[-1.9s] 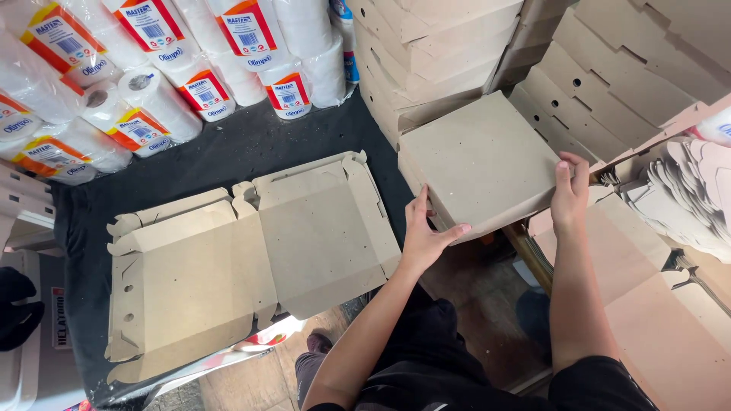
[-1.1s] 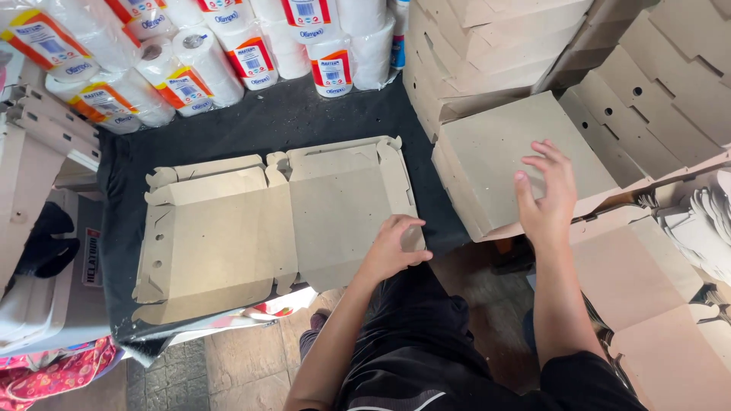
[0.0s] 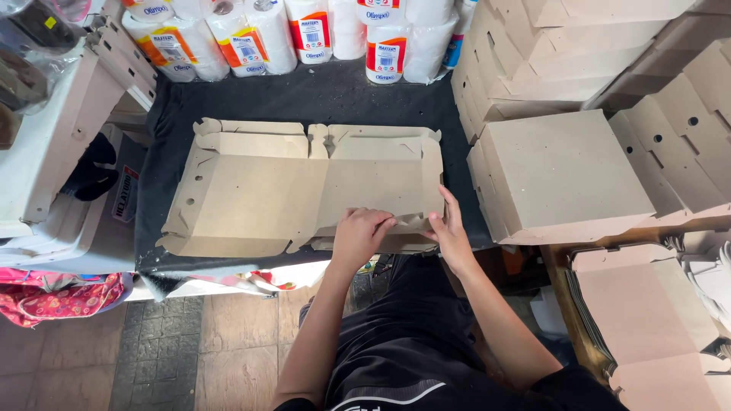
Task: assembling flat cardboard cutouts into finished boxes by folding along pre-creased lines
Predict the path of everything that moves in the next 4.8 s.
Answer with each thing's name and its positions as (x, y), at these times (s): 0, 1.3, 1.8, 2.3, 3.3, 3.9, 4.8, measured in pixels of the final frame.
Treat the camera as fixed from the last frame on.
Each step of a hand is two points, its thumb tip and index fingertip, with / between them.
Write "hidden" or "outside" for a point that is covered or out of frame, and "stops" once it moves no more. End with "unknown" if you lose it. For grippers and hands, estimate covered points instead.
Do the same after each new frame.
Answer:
brown cardboard box cutout: (314, 199) (317, 213) (320, 215) (319, 213) (321, 199) (337, 193) (330, 190)
left hand: (393, 222)/(392, 221) (395, 249)/(394, 247) (392, 260)/(392, 258) (398, 262)/(396, 260) (348, 237)/(351, 235) (368, 234)/(373, 217) (288, 244)/(290, 243)
right hand: (430, 209)/(438, 186) (447, 166)/(453, 156) (446, 156)/(435, 154) (426, 161)/(427, 166) (437, 165)/(420, 166) (367, 233)/(364, 212) (356, 211)/(356, 201)

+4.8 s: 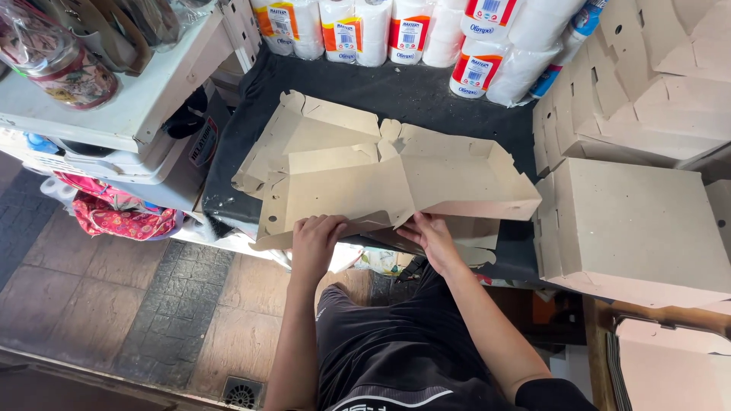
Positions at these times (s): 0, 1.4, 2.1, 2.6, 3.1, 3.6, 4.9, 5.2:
brown cardboard box cutout: (394, 186) (391, 186) (392, 184) (389, 183) (391, 181) (392, 180) (404, 175) (408, 172)
left hand: (346, 225)/(348, 224) (371, 216)/(374, 212) (339, 245)/(334, 241) (352, 229)/(351, 226) (356, 221)/(357, 219) (362, 222)/(362, 220) (377, 207)/(371, 204) (394, 213)/(393, 200)
right hand: (415, 212)/(415, 203) (406, 214)/(400, 211) (409, 211)/(407, 204) (402, 211)/(414, 200) (408, 208)/(418, 196) (406, 215)/(419, 199) (414, 229)/(408, 224) (409, 215)/(412, 190)

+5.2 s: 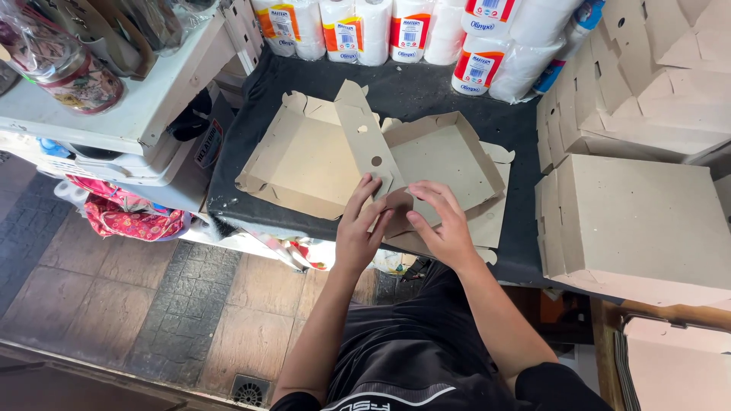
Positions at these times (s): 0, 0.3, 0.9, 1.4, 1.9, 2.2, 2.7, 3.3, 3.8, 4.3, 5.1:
brown cardboard box cutout: (408, 169) (407, 171) (409, 169) (418, 164) (415, 165) (412, 172) (416, 174) (418, 180) (419, 181) stops
left hand: (394, 210)/(393, 197) (398, 213)/(391, 193) (398, 213)/(387, 195) (402, 218)/(392, 204) (407, 235)/(398, 222) (412, 249)/(403, 239) (413, 260)/(407, 248) (409, 250)/(403, 241) (411, 250)/(404, 241) (404, 253)/(397, 245) (401, 255)/(391, 247)
right hand: (409, 212)/(412, 186) (405, 209)/(412, 189) (410, 212)/(413, 203) (410, 207)/(409, 203) (419, 150)/(421, 132) (418, 106)/(411, 87) (407, 86)/(398, 74) (394, 133)/(394, 109) stops

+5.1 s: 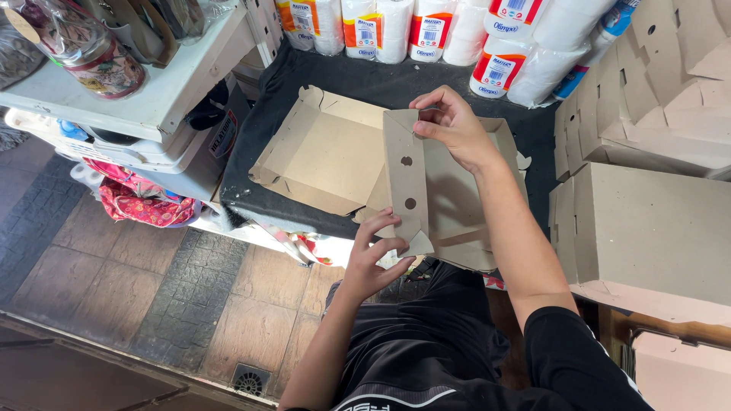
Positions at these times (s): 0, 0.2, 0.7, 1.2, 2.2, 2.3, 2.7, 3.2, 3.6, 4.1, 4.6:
brown cardboard box cutout: (440, 185) (445, 180) (445, 148) (447, 154) (439, 167) (439, 167) (441, 167) (441, 165) (446, 167) stops
left hand: (416, 253)/(407, 245) (414, 252)/(409, 249) (397, 237)/(382, 228) (397, 222)/(379, 197) (385, 245)/(384, 219) (385, 245)/(384, 220) (389, 242)/(386, 218) (396, 241)/(390, 218) (408, 238)/(400, 216) (420, 237)/(412, 213) (409, 237)/(398, 212)
right hand: (412, 129)/(420, 107) (411, 129)/(421, 105) (390, 180)/(399, 168) (389, 209)/(385, 200) (442, 107)/(426, 98) (442, 106)/(426, 98) (433, 113)/(424, 114) (421, 133)/(428, 102) (425, 128)/(418, 114) (422, 131)/(419, 117) (425, 131)/(425, 104)

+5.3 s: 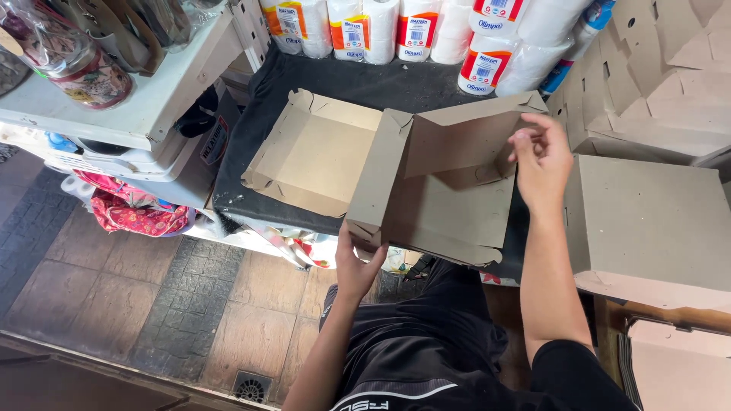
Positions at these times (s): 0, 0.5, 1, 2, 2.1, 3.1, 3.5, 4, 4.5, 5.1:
brown cardboard box cutout: (432, 160) (399, 165) (375, 176) (376, 182) (376, 182) (385, 178) (388, 175) (382, 173) (324, 168) (446, 162)
left hand: (387, 247)/(350, 212) (348, 239)/(313, 216) (331, 233)/(290, 215) (385, 228)/(347, 204) (382, 227)/(346, 204) (372, 230)/(346, 201) (379, 231)/(357, 199) (404, 250)/(363, 205) (348, 233)/(304, 219) (437, 237)/(401, 203)
right hand: (523, 132)/(523, 114) (537, 134)/(570, 113) (462, 202)/(475, 153) (384, 237)/(411, 192) (383, 238)/(410, 192) (395, 224)/(417, 193) (396, 221)/(418, 203) (397, 225)/(401, 191) (392, 243)/(389, 242) (464, 236)/(473, 216)

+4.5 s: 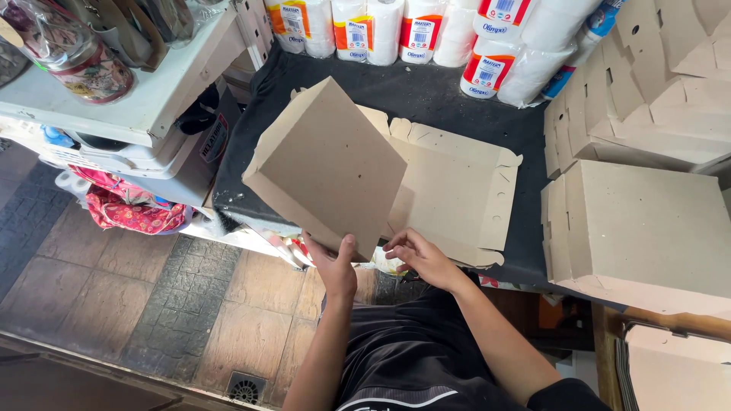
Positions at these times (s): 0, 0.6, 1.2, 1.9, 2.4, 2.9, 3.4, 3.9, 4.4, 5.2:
brown cardboard box cutout: (327, 169) (448, 165) (640, 217) (717, 247) (702, 234) (696, 223) stops
brown cardboard box cutout: (411, 186) (411, 186) (411, 186) (411, 186) (411, 186) (411, 186) (403, 168) (396, 169) (392, 167) (383, 172)
left hand: (350, 234)/(305, 220) (439, 241)/(403, 206) (544, 293)/(541, 246) (628, 313)/(626, 244) (634, 300)/(635, 237) (581, 254)/(595, 223) (481, 273)/(484, 239) (457, 247)/(459, 244) (452, 244)/(455, 244) (451, 240)/(449, 242)
right hand: (394, 246)/(390, 244) (466, 240)/(475, 220) (640, 303)/(639, 303) (709, 314)/(712, 322) (680, 298)/(682, 304) (598, 278)/(609, 276) (510, 261)/(520, 247) (496, 244)/(508, 230) (482, 239)/(485, 224) (478, 236)/(480, 232)

